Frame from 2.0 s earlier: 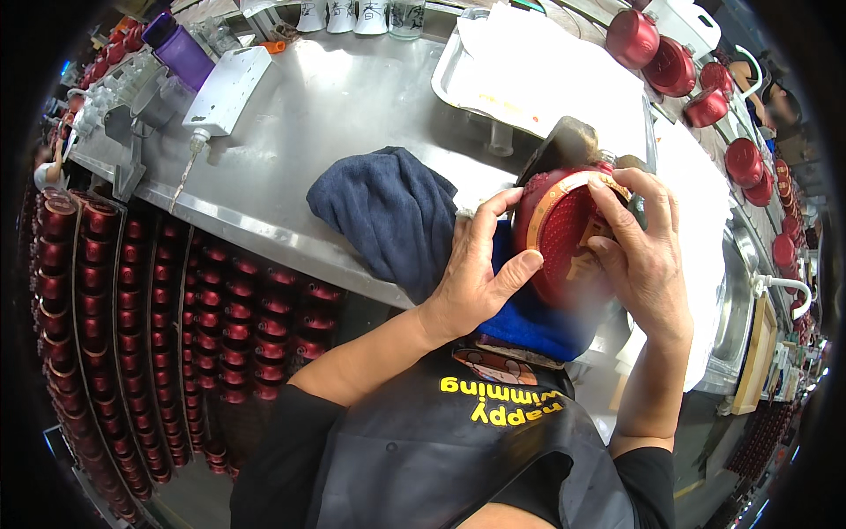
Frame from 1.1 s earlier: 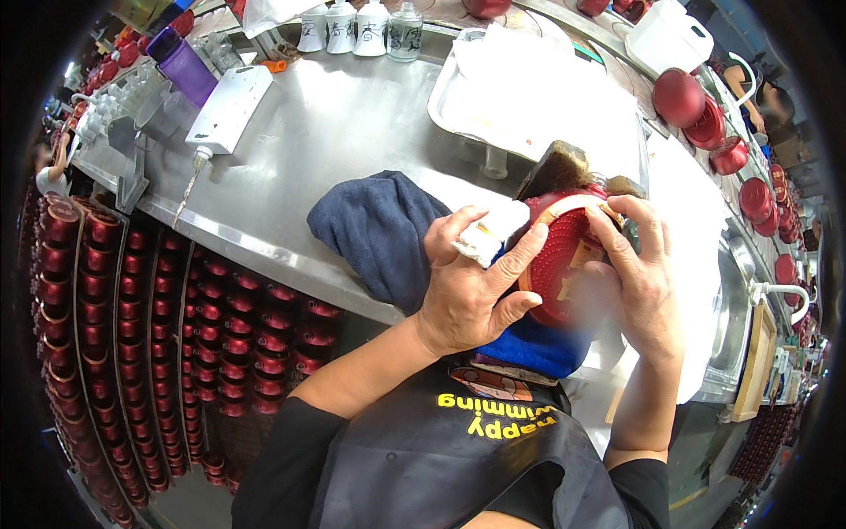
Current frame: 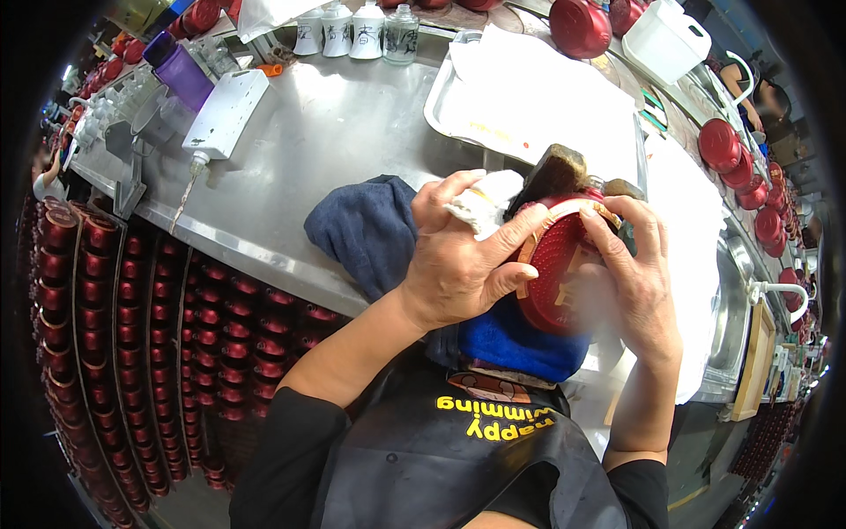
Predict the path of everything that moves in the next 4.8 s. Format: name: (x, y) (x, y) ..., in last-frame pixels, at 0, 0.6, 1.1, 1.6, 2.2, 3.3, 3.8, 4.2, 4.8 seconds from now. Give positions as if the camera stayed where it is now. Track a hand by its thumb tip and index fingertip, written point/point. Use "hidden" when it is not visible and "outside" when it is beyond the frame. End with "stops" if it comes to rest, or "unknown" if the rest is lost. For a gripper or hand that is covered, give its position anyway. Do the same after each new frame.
gold ring-shaped decal strip: (574, 205) (570, 205) (570, 205) (570, 205) (572, 202) (612, 228) (604, 218) (604, 226) (603, 228)
left hand: (542, 279)/(530, 208) (525, 242)/(520, 199) (531, 238)/(525, 199) (528, 259)/(519, 197) (533, 286)/(513, 200) (606, 277)/(607, 213) (605, 222)/(598, 194) (601, 216)/(589, 191) (607, 215)/(587, 192)
right hand: (585, 267)/(583, 216) (585, 267)/(582, 216) (585, 267)/(585, 215) (589, 265)/(589, 214) (594, 273)/(596, 225) (614, 277)/(624, 242) (627, 267)/(625, 268) (632, 255)/(624, 271) (628, 253)/(621, 271)

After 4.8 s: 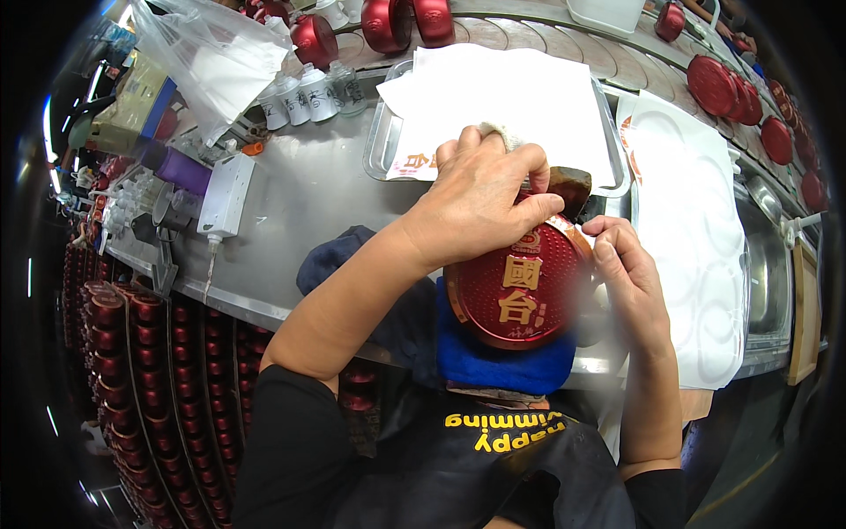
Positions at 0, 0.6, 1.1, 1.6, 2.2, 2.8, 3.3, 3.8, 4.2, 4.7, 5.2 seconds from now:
gold ring-shaped decal strip: (558, 224) (551, 217) (573, 235) (580, 247) (585, 262) (583, 290) (583, 269) (580, 262) (580, 268) (541, 213) (530, 208)
left hand: (554, 209)/(533, 191) (539, 203)/(534, 185) (562, 219)/(535, 193) (569, 226)/(542, 199) (564, 288)/(583, 240) (564, 307)/(589, 259) (562, 296)/(581, 235) (558, 292)/(576, 227) (562, 295)/(586, 235) (553, 351)/(558, 324) (546, 332)/(531, 289)
right hand: (592, 244)/(595, 264) (590, 251)/(596, 266) (597, 270)/(600, 283) (590, 295)/(596, 302) (577, 320)/(581, 315) (565, 365)/(575, 342) (598, 328)/(596, 279) (586, 327)/(585, 277) (581, 343)/(584, 301) (592, 364)/(590, 320) (592, 330)/(580, 283)

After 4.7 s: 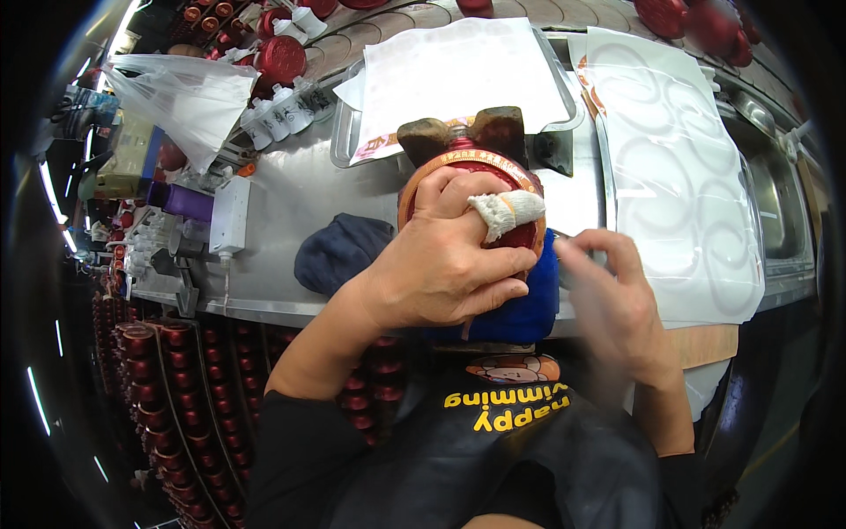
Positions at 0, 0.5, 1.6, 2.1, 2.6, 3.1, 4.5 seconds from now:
gold ring-shaped decal strip: (476, 156) (470, 156) (467, 155) (468, 154) (467, 154) (467, 154) (493, 160)
left hand: (522, 291)/(522, 263) (511, 272)/(487, 232) (501, 305)/(490, 299) (487, 300)/(489, 306) (495, 291)/(498, 292) (505, 289)/(507, 272) (541, 232)/(500, 182)
right hand: (576, 303)/(552, 252) (574, 270)/(538, 217) (578, 267)/(541, 212) (577, 270)/(539, 215) (577, 271)/(542, 217) (579, 268)/(549, 209) (577, 268)/(560, 212)

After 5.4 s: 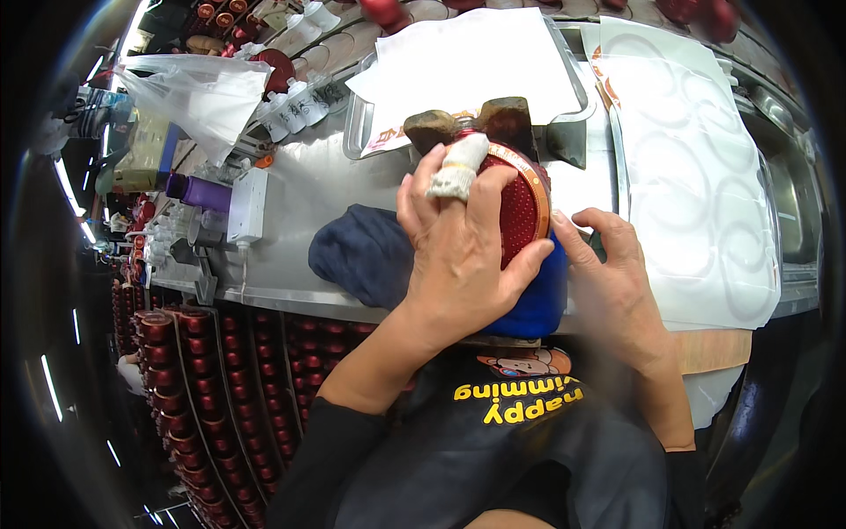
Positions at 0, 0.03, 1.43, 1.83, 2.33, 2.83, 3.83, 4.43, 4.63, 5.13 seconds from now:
gold ring-shaped decal strip: (500, 151) (494, 149) (470, 144) stops
green scraper card: (596, 243) (595, 243) (577, 264) hidden hidden hidden hidden hidden hidden hidden
left hand: (539, 244)/(512, 169) (535, 249)/(509, 174) (517, 291)/(484, 218) (479, 293)/(460, 265) (495, 290)/(479, 279) (466, 274)/(448, 268) (471, 264)/(433, 230) (475, 262)/(432, 228) (475, 264)/(432, 228) (484, 265)/(432, 229)
right hand: (586, 268)/(553, 213) (584, 269)/(550, 215) (579, 291)/(546, 243) (585, 291)/(544, 242) (583, 301)/(535, 257) (581, 302)/(535, 259) (583, 290)/(547, 252) (588, 293)/(550, 252) stops

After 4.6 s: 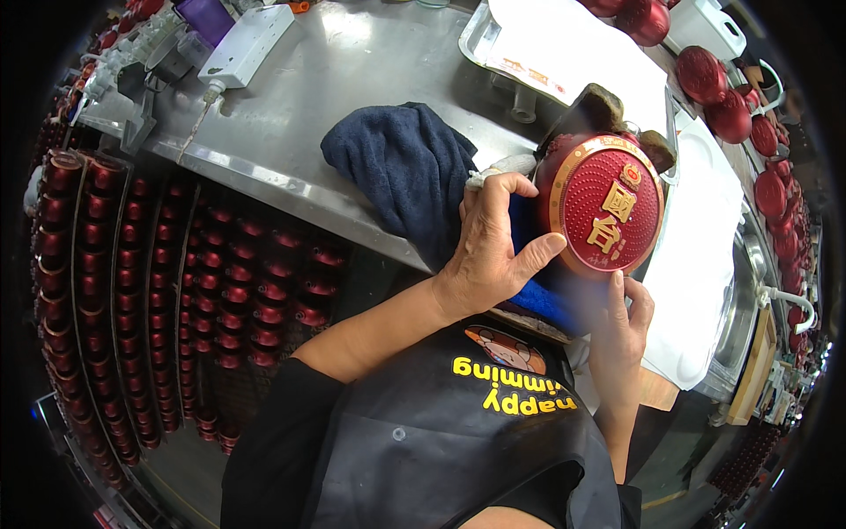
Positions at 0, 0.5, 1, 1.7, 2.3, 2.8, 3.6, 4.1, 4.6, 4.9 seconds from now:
green scraper card: hidden hidden hidden hidden (648, 280) (652, 291) (619, 274) (655, 278) (626, 268) (634, 281)
left hand: (566, 249)/(526, 187) (572, 254)/(527, 188) (574, 259)/(526, 186) (553, 341)/(562, 276) (535, 335)/(575, 293) (610, 296)/(643, 245) (569, 249)/(569, 145) (563, 282)/(588, 223) (551, 308)/(575, 243) (621, 220)/(622, 137)
right hand: (607, 314)/(610, 268) (606, 311)/(613, 268) (609, 319)/(610, 270) (605, 318)/(607, 271) (641, 278)/(660, 259) (648, 294)/(664, 273) (610, 273)/(626, 262) (656, 269)/(661, 257) (625, 267)/(623, 262) (632, 276)/(634, 268)

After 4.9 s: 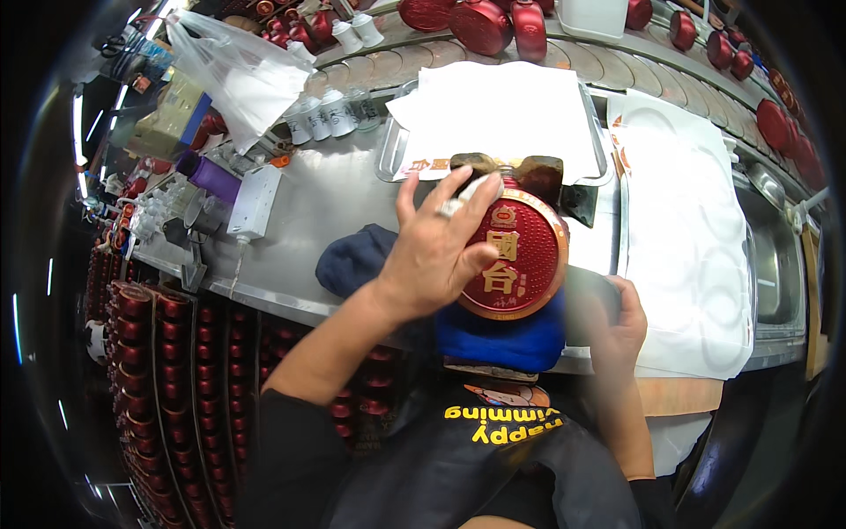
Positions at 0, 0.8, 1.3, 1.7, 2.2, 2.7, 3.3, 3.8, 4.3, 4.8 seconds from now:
dark navy cloth: (354, 259) (354, 259) (354, 259) (354, 259) (391, 287) (384, 236) (399, 272) (374, 246) (413, 190) (449, 213)
green scraper card: (592, 298) (575, 284) (582, 290) (584, 285) (585, 277) (577, 287) (581, 280) (579, 285) (575, 305) (584, 286)
left hand: (503, 259)/(495, 183) (487, 352)/(471, 283) (519, 332)/(540, 271) (475, 311)/(484, 261) (383, 250)/(384, 245) (495, 204)/(499, 187) (465, 303)/(467, 278) (456, 254)/(461, 230) (529, 210)/(530, 200) (449, 244)/(456, 222)
right hand: (584, 294)/(591, 285) (567, 288)/(573, 278) (573, 290)/(581, 280) (578, 287)/(583, 278) (581, 283)/(582, 272) (570, 288)/(580, 278) (573, 282)/(582, 272) (572, 287)/(580, 278) (570, 302)/(581, 290) (578, 288)/(583, 279)

